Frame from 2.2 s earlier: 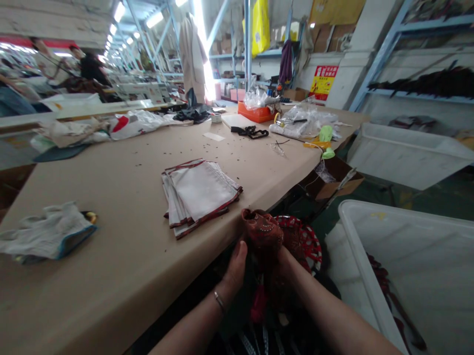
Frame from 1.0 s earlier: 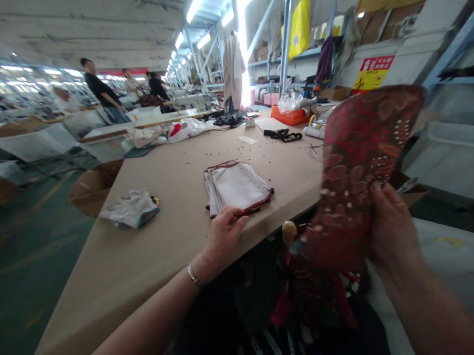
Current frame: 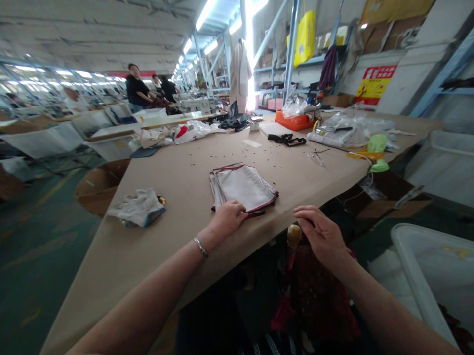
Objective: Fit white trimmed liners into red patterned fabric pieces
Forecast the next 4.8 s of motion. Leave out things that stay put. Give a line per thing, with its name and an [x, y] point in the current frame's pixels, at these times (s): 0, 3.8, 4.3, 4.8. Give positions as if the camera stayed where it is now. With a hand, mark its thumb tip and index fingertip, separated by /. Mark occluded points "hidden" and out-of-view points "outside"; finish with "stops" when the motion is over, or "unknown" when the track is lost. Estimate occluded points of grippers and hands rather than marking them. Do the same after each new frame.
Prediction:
red patterned fabric sleeve with white lining: [245, 188] [275, 255] [283, 234] [296, 252]
left hand: [246, 213]/[247, 215] [264, 255]/[262, 254] [269, 244]/[258, 247] [230, 241]/[228, 245]
right hand: [300, 222]/[294, 220] [300, 253]/[297, 253] [302, 243]/[294, 241] unknown

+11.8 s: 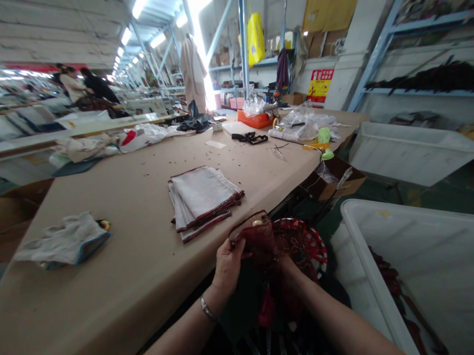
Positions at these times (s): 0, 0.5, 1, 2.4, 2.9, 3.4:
red patterned fabric sleeve with white lining: [256, 242] [253, 201] hidden [284, 251] [284, 251] hidden
red patterned fabric sleeve with white lining: [205, 191] [205, 191] [205, 191] [210, 231] [227, 275] [267, 262]
left hand: [246, 243]/[244, 236] [211, 199]/[217, 198] [203, 216]/[207, 217] [203, 246]/[200, 249] [247, 279]/[253, 283] [260, 256]/[252, 267]
right hand: [268, 249]/[264, 253] [277, 197]/[270, 197] unknown

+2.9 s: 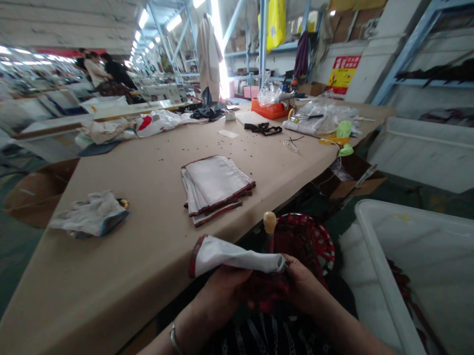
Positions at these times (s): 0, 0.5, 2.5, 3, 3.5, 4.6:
red patterned fabric sleeve with white lining: [238, 260] [281, 252] [265, 228] [289, 185] [301, 268] [297, 276]
red patterned fabric sleeve with white lining: [217, 179] [217, 179] [217, 179] [217, 179] [217, 179] [216, 198]
left hand: [257, 266]/[262, 271] [272, 246]/[262, 256] [257, 234]/[256, 230] [238, 217]/[236, 212] [215, 208]/[218, 205] [196, 237]/[198, 237]

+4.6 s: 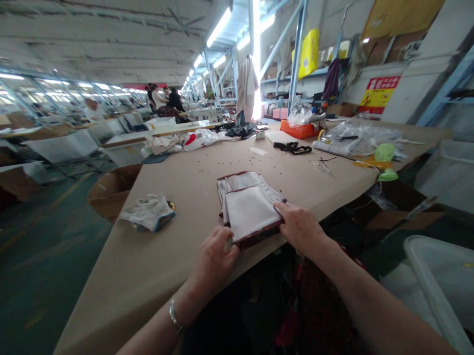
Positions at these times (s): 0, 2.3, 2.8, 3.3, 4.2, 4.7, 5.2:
red patterned fabric sleeve with white lining: [250, 210] [306, 258] [315, 245] [296, 247] [299, 244] [317, 276] [329, 297]
left hand: [234, 244]/[235, 245] [293, 253]/[292, 244] [317, 255]/[312, 241] [277, 251]/[276, 255] [267, 230]/[272, 234] [255, 189]/[264, 198] [260, 216]/[260, 214]
right hand: [284, 222]/[273, 211] [300, 251]/[297, 253] [308, 251]/[305, 248] [305, 261]/[302, 265] [306, 256]/[296, 231] unknown

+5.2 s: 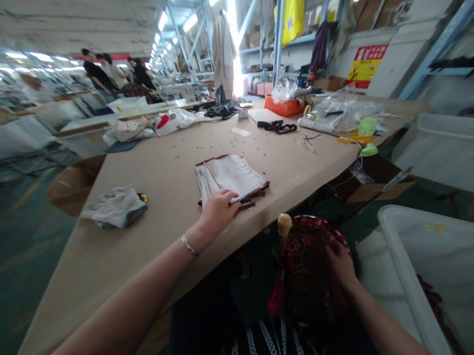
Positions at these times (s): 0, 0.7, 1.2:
red patterned fabric sleeve with white lining: [308, 271] [303, 283] [303, 283]
red patterned fabric sleeve with white lining: [236, 176] [236, 176] [237, 187]
left hand: [240, 202]/[240, 199] [239, 196]/[242, 198] [228, 196]/[234, 196]
right hand: [327, 246]/[330, 242] [295, 259]/[290, 254] [257, 218]/[250, 207]

